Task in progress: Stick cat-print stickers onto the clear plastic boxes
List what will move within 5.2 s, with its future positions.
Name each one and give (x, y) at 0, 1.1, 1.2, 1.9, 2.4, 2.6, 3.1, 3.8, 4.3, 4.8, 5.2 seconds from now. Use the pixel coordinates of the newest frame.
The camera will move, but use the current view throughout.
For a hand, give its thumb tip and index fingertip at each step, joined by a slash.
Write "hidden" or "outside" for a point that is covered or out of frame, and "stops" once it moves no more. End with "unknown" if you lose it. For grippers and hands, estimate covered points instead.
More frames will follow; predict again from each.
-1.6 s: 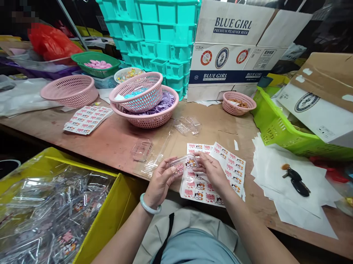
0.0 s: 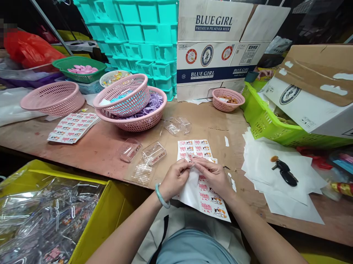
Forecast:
clear plastic box: (172, 127) (172, 127) (172, 127) (172, 127) (172, 127) (172, 127) (173, 124) (186, 164) (186, 169) (185, 169) (189, 164)
partly used cat sticker sheet: (203, 189) (207, 185) (207, 185) (208, 181) (197, 188) stops
left hand: (191, 170)/(199, 167) (198, 162)/(201, 164) (196, 161)/(199, 164) (190, 164)/(192, 162) (188, 154)/(192, 156) (189, 151)/(192, 153) (190, 128)/(192, 116) (180, 161)/(183, 154) (179, 165)/(186, 159) (179, 165)/(185, 160) (187, 170)/(186, 160)
right hand: (197, 165)/(192, 161) (197, 165)/(192, 158) (197, 164)/(192, 157) (213, 151)/(210, 151) (197, 163)/(200, 146) (203, 148)/(200, 147) (209, 141)/(219, 131) (196, 164)/(201, 136) (192, 165)/(195, 168) (189, 166)/(194, 171) (194, 164)/(203, 158)

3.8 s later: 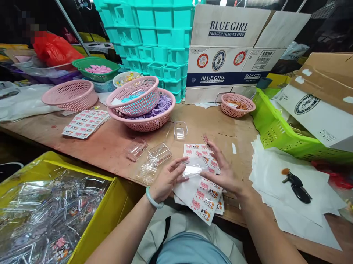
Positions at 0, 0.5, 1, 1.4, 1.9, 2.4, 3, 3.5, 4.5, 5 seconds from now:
clear plastic box: (192, 168) (191, 174) (191, 173) (196, 169) (166, 177) (155, 139) stops
partly used cat sticker sheet: (200, 191) (200, 191) (200, 191) (200, 191) (200, 191) (203, 179) (204, 201) (209, 198) (213, 194) (209, 186)
left hand: (186, 166)/(189, 158) (185, 169)/(192, 164) (185, 169)/(191, 164) (193, 175)/(192, 164) (163, 182)/(163, 169) (189, 164)/(187, 151) (197, 174)/(200, 178) (206, 172)/(209, 172) (209, 174)/(214, 169) (201, 152)/(204, 153)
right hand: (203, 170)/(209, 142) (199, 171)/(201, 173) (196, 171)/(200, 176) (200, 169)/(209, 164) (203, 162)/(198, 160) (182, 213)/(182, 182) (198, 169)/(194, 161) (203, 167)/(200, 157) (228, 149)/(224, 150) (203, 167)/(205, 155)

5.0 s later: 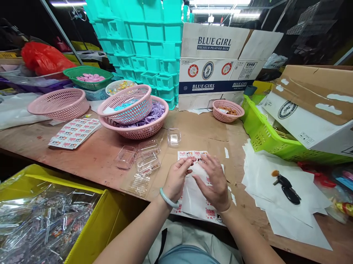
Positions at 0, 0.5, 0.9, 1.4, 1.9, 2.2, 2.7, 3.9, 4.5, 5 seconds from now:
clear plastic box: (148, 163) (148, 163) (148, 163) (148, 163) (148, 163) (148, 163) (148, 163) (148, 163) (148, 163) (146, 155)
clear plastic box: (174, 136) (174, 136) (178, 138) (189, 178) (190, 182) (190, 182) (190, 181) (146, 182) (148, 173) (147, 159)
clear plastic box: (126, 157) (126, 157) (126, 157) (126, 157) (126, 157) (126, 157) (126, 157) (126, 157) (122, 158) (119, 152)
left hand: (193, 158)/(197, 159) (179, 149)/(178, 149) (163, 146)/(173, 147) (184, 182)/(183, 169) (180, 176)/(185, 171) (179, 176)/(185, 170) (181, 179)/(185, 171) (147, 193)/(141, 176) (129, 161)/(118, 148) (116, 153)/(122, 155)
right hand: (195, 174)/(197, 161) (182, 133)/(183, 122) (185, 128)/(189, 116) (211, 168)/(211, 168) (193, 184)/(196, 186) (190, 185)/(194, 187) (188, 185)/(191, 188) (220, 168)/(221, 163) (154, 181)/(143, 165) (148, 159)/(147, 144)

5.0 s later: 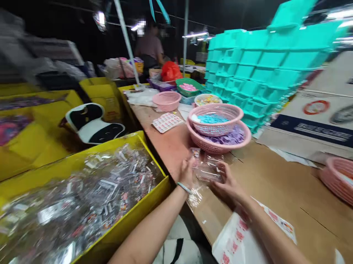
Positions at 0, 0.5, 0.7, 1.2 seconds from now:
clear plastic box: (209, 171) (124, 176) (79, 179) hidden
clear plastic box: (212, 164) (117, 174) (61, 180) hidden
clear plastic box: (208, 176) (114, 185) (60, 190) hidden
clear plastic box: (194, 156) (91, 187) outside hidden
yellow carton full of clear plastic boxes: (83, 202) (83, 202) (83, 202) (90, 204)
left hand: (193, 157)/(193, 159) (85, 191)/(89, 182) (3, 205)/outside outside

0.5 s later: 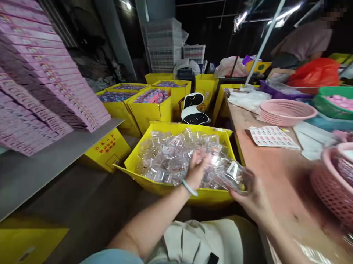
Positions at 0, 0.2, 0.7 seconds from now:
clear plastic box: (213, 161) (188, 142) hidden
clear plastic box: (214, 157) (185, 138) hidden
clear plastic box: (216, 165) (188, 144) hidden
clear plastic box: (211, 155) (164, 134) hidden
left hand: (209, 156)/(206, 151) (169, 135)/(163, 129) (161, 124)/(159, 123)

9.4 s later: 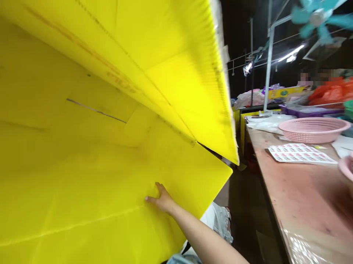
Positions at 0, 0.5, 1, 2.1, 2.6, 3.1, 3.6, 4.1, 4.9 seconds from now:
empty yellow carton: (110, 132) (167, 129) (185, 151) (178, 165) (180, 177) (189, 192) (212, 186) (210, 182) (210, 182)
right hand: (145, 200)/(157, 184) (189, 184)/(197, 179) (181, 191)/(184, 182) (226, 199)/(229, 206) (219, 202)/(220, 208) (242, 220)/(243, 228) (244, 195)/(248, 188) outside/(228, 251) unknown

